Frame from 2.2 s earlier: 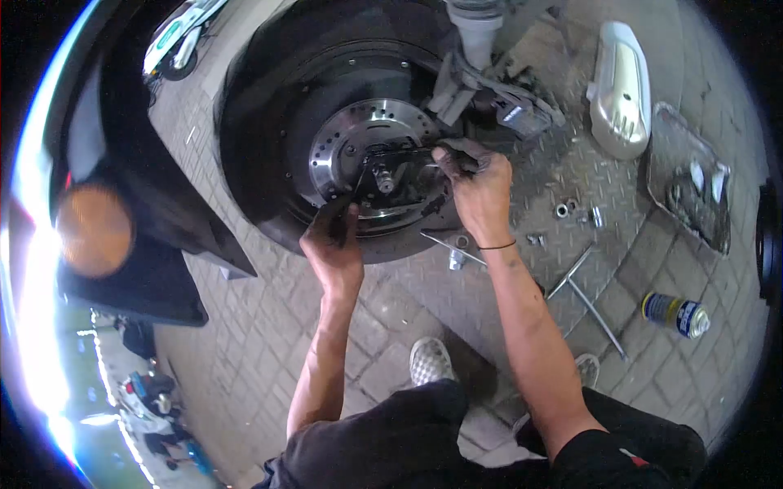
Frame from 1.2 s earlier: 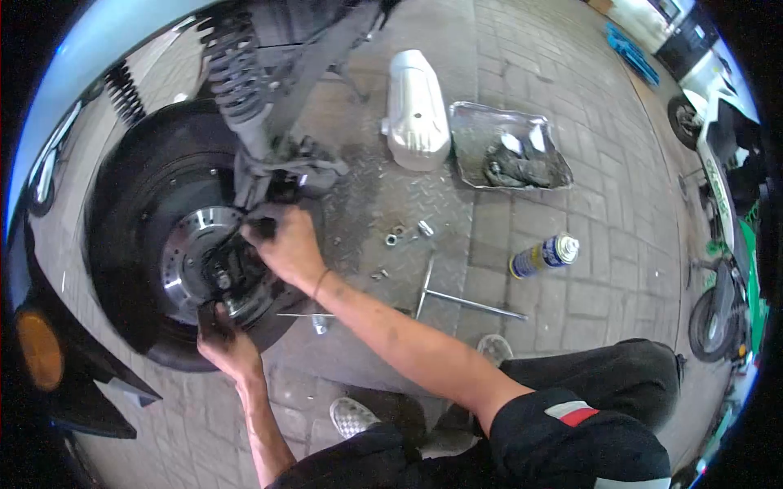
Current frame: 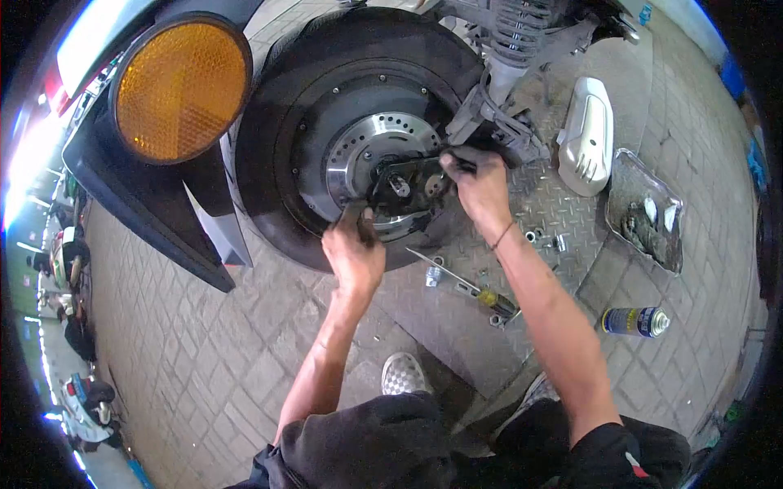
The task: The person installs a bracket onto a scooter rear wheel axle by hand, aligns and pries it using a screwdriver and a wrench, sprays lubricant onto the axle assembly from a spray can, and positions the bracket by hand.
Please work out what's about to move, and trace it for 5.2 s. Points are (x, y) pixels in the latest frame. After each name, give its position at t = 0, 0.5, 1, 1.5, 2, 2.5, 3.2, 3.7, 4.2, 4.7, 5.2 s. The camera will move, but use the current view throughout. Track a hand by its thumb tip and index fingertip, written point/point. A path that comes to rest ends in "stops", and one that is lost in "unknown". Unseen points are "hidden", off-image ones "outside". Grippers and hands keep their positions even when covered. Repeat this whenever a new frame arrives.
black metal axle bracket: (410, 183) (398, 191) (401, 193) (395, 194) (392, 191) (406, 187) (394, 195) (399, 196) (416, 190) (418, 188) (397, 194)
left hand: (366, 211)/(364, 205) (358, 198)/(354, 191) (357, 187)/(347, 179) (354, 204)/(349, 197) (353, 187)/(353, 176) (364, 206)/(363, 200) (354, 194)/(354, 188) (364, 221)/(360, 199) (379, 234)/(371, 203) (374, 205)/(361, 183) (368, 230)/(364, 213)
right hand: (441, 157)/(449, 155) (433, 175)/(447, 177) (487, 210)/(470, 176) (472, 221)/(470, 200) (427, 205)/(431, 198) (441, 173)/(442, 167) (430, 188)/(435, 183) (432, 183)/(439, 175) (446, 161)/(451, 148) (448, 180)/(447, 172) (432, 202)/(440, 180)

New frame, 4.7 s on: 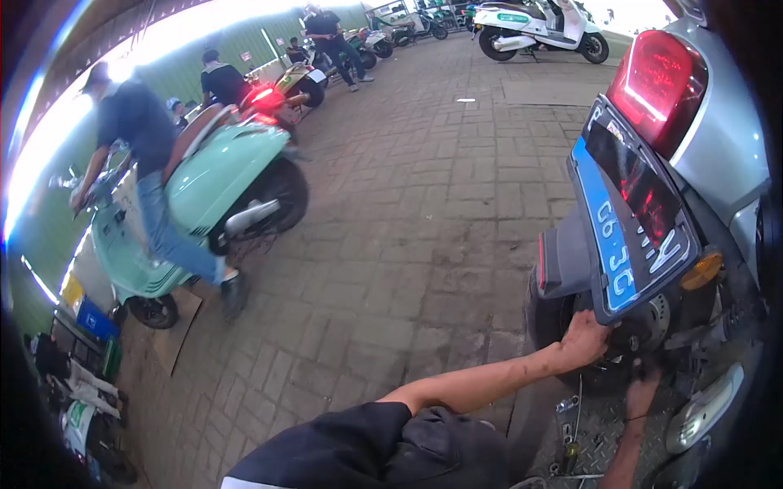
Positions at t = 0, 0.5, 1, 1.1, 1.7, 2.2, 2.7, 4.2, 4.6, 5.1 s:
left hand: (605, 334)/(615, 316) (589, 344)/(596, 332) (614, 325)/(613, 318) (612, 327)/(611, 320) (608, 335)/(608, 329) (612, 326)/(609, 320) stops
right hand: (640, 360)/(641, 355) (630, 364)/(640, 356) (607, 369)/(610, 369) (623, 364)/(626, 365) (652, 346)/(653, 347) (635, 353)/(641, 355) (634, 354)/(639, 356) (633, 358)/(638, 356) (637, 356)/(642, 352) (638, 354)/(636, 353)

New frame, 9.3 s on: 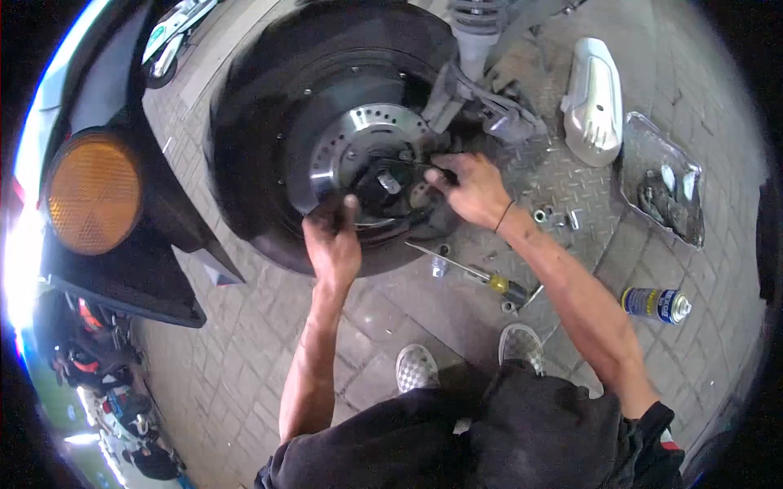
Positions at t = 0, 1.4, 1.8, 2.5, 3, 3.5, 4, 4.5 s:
black metal axle bracket: (391, 185) (384, 190) (384, 186) (379, 192) (377, 193) (379, 190) stops
yellow and black handled screwdriver: (481, 275) (481, 275) (481, 275) (481, 275) (488, 248) (461, 246) (459, 245) (459, 252)
left hand: (352, 199)/(350, 202) (367, 185)/(352, 178) (369, 186)/(352, 179) (349, 205)/(343, 201) (343, 212)/(342, 204) (346, 202)/(342, 209) stops
right hand: (429, 174)/(437, 163) (406, 177)/(411, 160) (426, 195)/(427, 169) (505, 300)/(509, 276) (492, 275)/(507, 272) (474, 280)/(485, 273) (472, 277)/(482, 265) (474, 287)/(489, 279)

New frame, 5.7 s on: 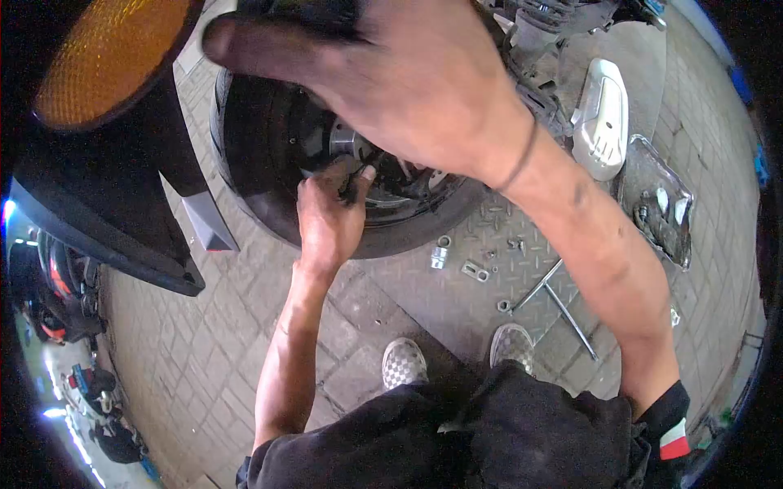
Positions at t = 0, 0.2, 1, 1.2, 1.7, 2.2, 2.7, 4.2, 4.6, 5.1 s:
yellow and black handled screwdriver: (402, 164) (353, 120) (287, 34) (360, 133) (324, 26) (505, 256) (476, 241) (467, 236) (535, 249) (360, 154)
right hand: (233, 46)/outside (210, 30)/(242, 18) (208, 81)/(245, 36) (206, 107)/(221, 65) (259, 75)/(297, 30) (546, 323)/(540, 306) (489, 277)/(494, 250) (481, 271)/(494, 252) (569, 307)/(582, 252) (256, 98)/(275, 58)

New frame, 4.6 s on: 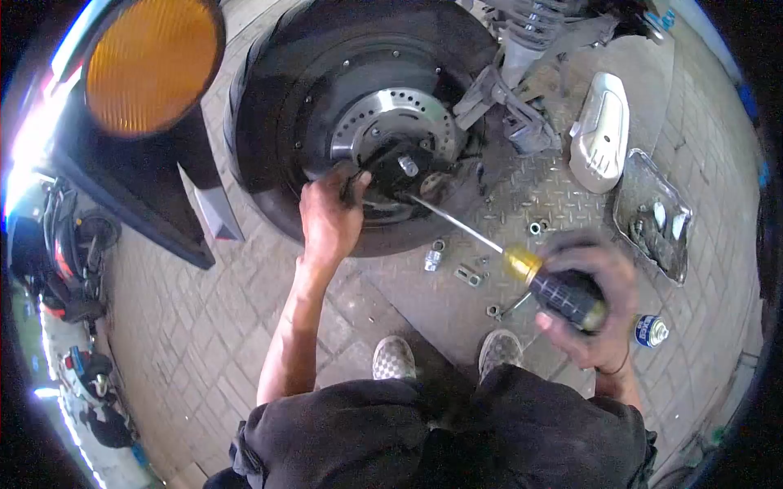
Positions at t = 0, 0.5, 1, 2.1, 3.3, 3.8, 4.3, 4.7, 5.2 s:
yellow and black handled screwdriver: (502, 251) (357, 159) (288, 65) (477, 249) (469, 250) (468, 236) (470, 235) (462, 239) (468, 236)
right hand: (536, 308)/(547, 256) (264, 115)/(280, 81) (280, 111)/(263, 87) (503, 294)/(502, 257) (482, 283)/(496, 270) (479, 267)/(491, 247) (484, 268)/(494, 251) (477, 275)/(484, 260) (484, 271)/(497, 256)

